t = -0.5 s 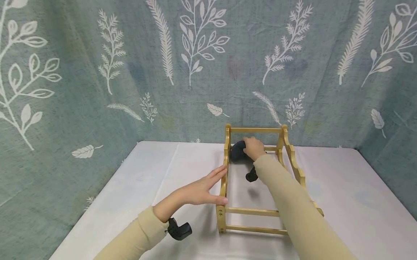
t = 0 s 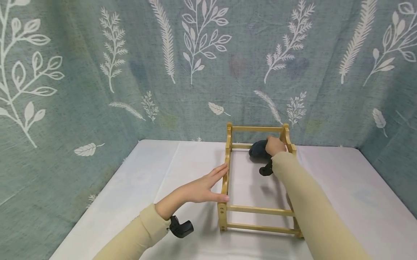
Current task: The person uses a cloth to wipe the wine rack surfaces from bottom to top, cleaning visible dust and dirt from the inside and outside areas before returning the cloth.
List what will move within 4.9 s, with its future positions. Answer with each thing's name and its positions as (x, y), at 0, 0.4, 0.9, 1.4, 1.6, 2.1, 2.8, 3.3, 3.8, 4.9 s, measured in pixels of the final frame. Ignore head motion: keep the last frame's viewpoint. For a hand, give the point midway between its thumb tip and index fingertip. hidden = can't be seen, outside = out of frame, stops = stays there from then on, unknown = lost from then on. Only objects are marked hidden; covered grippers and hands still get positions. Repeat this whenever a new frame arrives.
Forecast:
dark gray cloth: (259, 151) (240, 152) (252, 151) (259, 153) (247, 146) (237, 137) (261, 138) (243, 137) (269, 136) (346, 174)
right hand: (258, 142) (233, 143) (248, 144) (257, 143) (244, 139) (236, 128) (257, 128) (242, 128) (268, 126) (346, 165)

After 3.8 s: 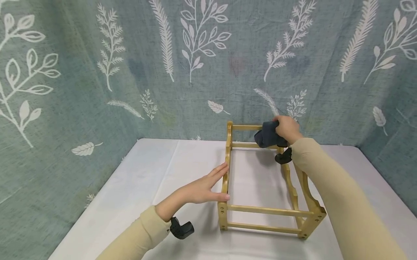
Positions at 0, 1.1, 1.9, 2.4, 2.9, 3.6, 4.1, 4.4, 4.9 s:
dark gray cloth: (269, 135) (348, 174) (349, 187) stops
wooden wine rack: (263, 178) (263, 178) (263, 178) (263, 178) (263, 179) (256, 178) (251, 177) (247, 176) (247, 176)
right hand: (268, 125) (346, 164) (329, 155) (289, 149) (284, 148) (285, 155) (281, 170) (274, 179) (297, 163)

